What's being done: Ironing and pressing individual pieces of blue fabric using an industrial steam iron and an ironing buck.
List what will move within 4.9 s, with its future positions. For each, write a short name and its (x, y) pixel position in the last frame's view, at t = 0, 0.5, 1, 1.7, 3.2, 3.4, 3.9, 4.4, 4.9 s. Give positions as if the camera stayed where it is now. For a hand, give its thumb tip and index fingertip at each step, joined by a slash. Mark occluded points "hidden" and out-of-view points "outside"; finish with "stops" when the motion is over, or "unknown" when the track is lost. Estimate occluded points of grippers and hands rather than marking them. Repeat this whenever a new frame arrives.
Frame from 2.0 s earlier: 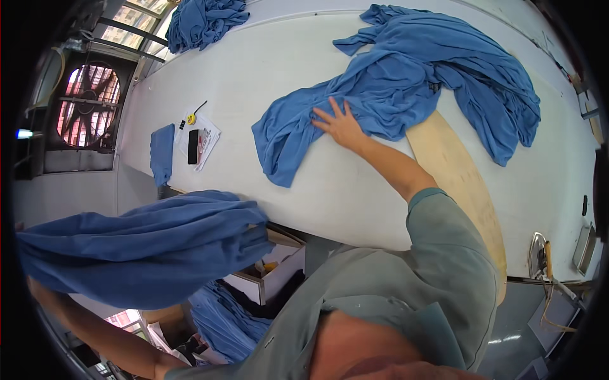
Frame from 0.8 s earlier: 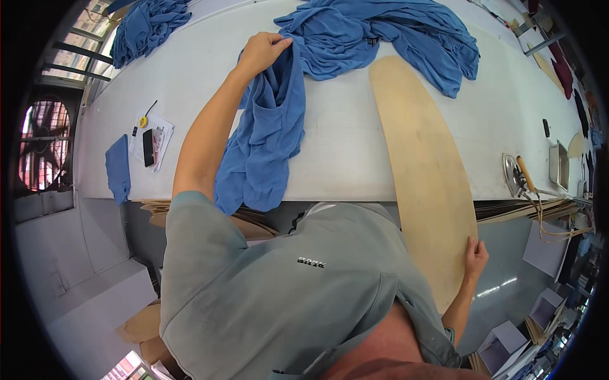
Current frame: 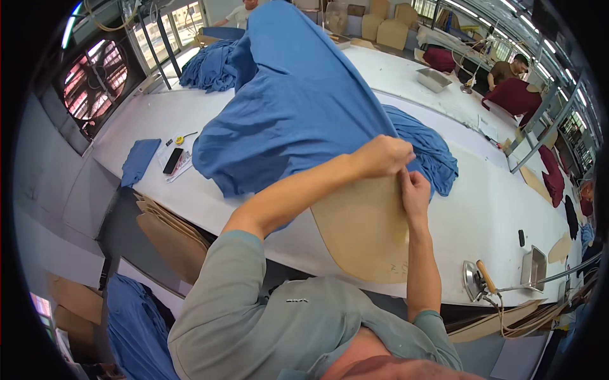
blue long-sleeved shirt: (290, 109) (369, 92) (315, 74) (388, 168) (256, 112) (322, 197) (338, 236) (347, 238) (339, 247)
wooden sleeve board: (362, 223) (363, 197) (336, 212) hidden hidden (473, 206) (461, 246) stops
left hand: (408, 158)/(401, 158) (364, 64)/(345, 56) (268, 48)/(269, 46) (308, 220)/(311, 220) unknown
right hand: (402, 171)/(403, 187) (347, 187)/(348, 174) (366, 114)/(366, 109) (429, 173)/(420, 170) (264, 166)/(257, 177) (314, 231)/(308, 238) (330, 262)/(333, 276) (404, 232)/(417, 223) (473, 265)/(480, 256)

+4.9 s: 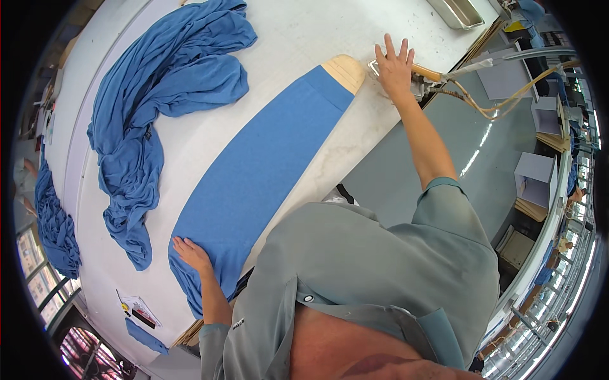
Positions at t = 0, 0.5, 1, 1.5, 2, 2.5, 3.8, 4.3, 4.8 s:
blue long-sleeved shirt: (247, 185) (254, 160) (248, 173) (250, 187) (226, 220) (207, 256) (223, 195) (226, 238) (216, 274)
wooden sleeve board: (345, 71) (345, 71) (345, 71) (345, 71) (345, 71) (345, 71) (342, 76) (324, 112) (305, 151)
steam iron with wooden handle: (417, 79) (417, 79) (417, 79) (390, 77) (331, 130) (203, 249) (375, 64) (331, 109) (206, 279)
right hand: (375, 62)/(374, 46) (348, 51)/(358, 54) (352, 60)/(359, 63) (400, 67)/(416, 63) (349, 129)/(356, 117) (212, 231)/(213, 219) (381, 57)/(397, 59) (340, 94)/(358, 87) (211, 250)/(211, 237)

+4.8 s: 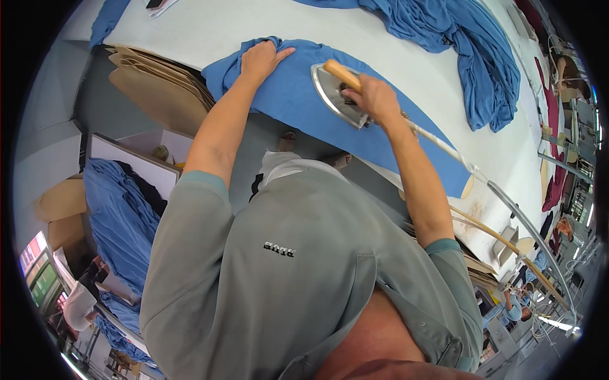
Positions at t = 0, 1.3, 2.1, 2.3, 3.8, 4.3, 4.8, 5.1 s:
blue long-sleeved shirt: (300, 95) (349, 96) (419, 155) (419, 155) (362, 99) outside (405, 88) (385, 117)
wooden sleeve board: (467, 187) (471, 193) (464, 179) (463, 177) (483, 192) (419, 125) (319, 61) (338, 146)
steam iron with wooden handle: (340, 92) (309, 112) (481, 202) (478, 210) (490, 241) stops
left hand: (294, 51)/(267, 56) (267, 43)/(255, 48) (411, 129)/(426, 119) (434, 176)/(447, 170) (255, 55)/(259, 57) outside (365, 125)/(370, 120) (318, 139)/(320, 139)
right hand: (349, 92)/(364, 93) (294, 119)/(307, 117) (465, 189)/(465, 196) (461, 201)/(461, 208) (414, 166)/(434, 146) (496, 137)/(504, 112) (453, 152)/(456, 138) (439, 178)/(450, 163)

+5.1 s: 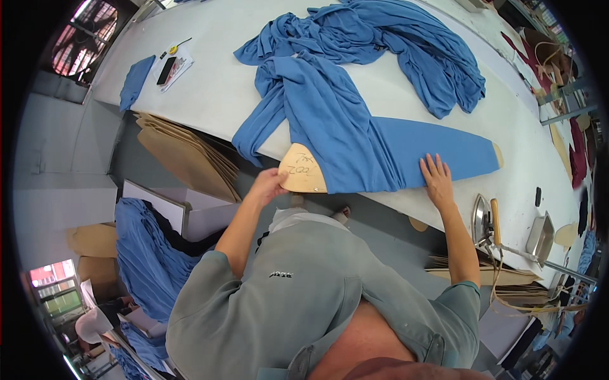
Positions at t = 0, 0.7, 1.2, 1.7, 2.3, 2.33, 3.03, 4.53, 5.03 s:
blue long-sleeved shirt: (347, 138) (345, 131) (315, 94) (334, 105) (298, 108) (293, 108) (271, 20) (332, 37) (337, 46)
wooden sleeve board: (303, 169) (201, 146) (489, 173) (421, 230) (413, 170) (416, 159) (393, 114) hidden hidden
left hand: (280, 164)/(286, 166) (80, 167)/(84, 152) (339, 110)/(336, 107) (321, 131)/(318, 124) (331, 143)/(340, 131) (350, 147)/(363, 134) outside (301, 78)/(308, 67) (303, 96)/(311, 83)
right hand: (419, 181)/(424, 160) (246, 162)/(239, 133) (462, 202)/(461, 193) (431, 286)/(434, 279) (400, 199)/(392, 194) (388, 186)/(379, 181) (377, 57)/(339, 66) (394, 118)/(400, 117) (391, 147)/(394, 148)

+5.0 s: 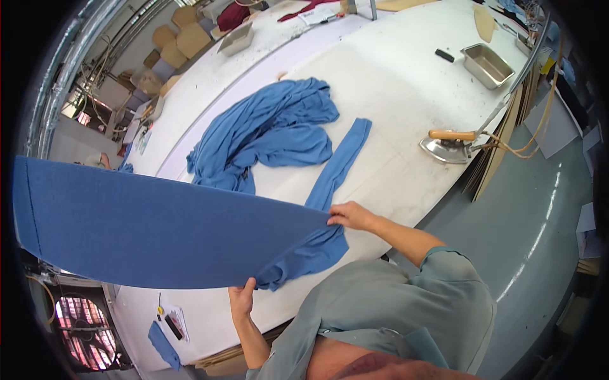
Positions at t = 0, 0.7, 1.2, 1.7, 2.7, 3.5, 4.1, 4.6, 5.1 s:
blue long-sleeved shirt: (219, 237) (166, 232) (178, 269) (273, 272) (293, 260) (300, 258) (308, 257) (308, 255) (297, 260)
wooden sleeve board: (39, 135) outside (331, 123) (362, 125) (393, 104) (394, 117) stops
left hand: (250, 280)/(242, 266) (145, 302)/(132, 288) (209, 318)/(217, 301) (301, 306)/(295, 299) (305, 307)/(291, 294) (303, 310)/(290, 296) (303, 315)/(290, 301) unknown
right hand: (331, 224)/(334, 221) (226, 319)/(220, 310) (210, 303)/(223, 309) (314, 302)/(325, 310) (385, 186)/(388, 195) (339, 235)/(328, 219) (385, 113)/(394, 112) (391, 119)/(406, 114) (385, 126)/(385, 114)

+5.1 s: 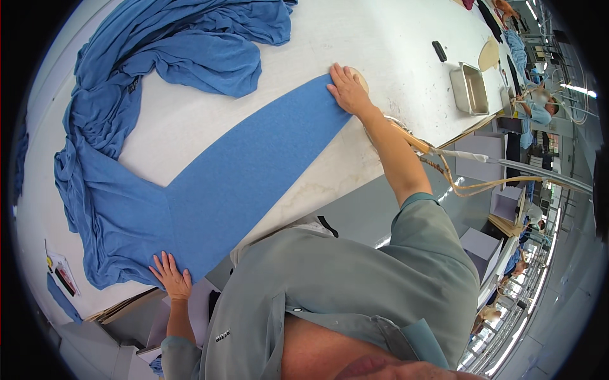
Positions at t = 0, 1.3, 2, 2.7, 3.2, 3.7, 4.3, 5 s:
blue long-sleeved shirt: (195, 209) (195, 209) (195, 209) (195, 209) (195, 209) (195, 209) (166, 208) (171, 216)
steam iron with wooden handle: (400, 136) (367, 120) (194, 259) (299, 119) (371, 103) (342, 103) (227, 200) (349, 205)
right hand: (336, 79)/(343, 65) (371, 112)/(383, 115) (201, 262)/(203, 251) (299, 116)/(311, 113) (371, 101)/(381, 101) (345, 103)/(352, 101) (240, 201)/(240, 191) (355, 199)/(370, 201)

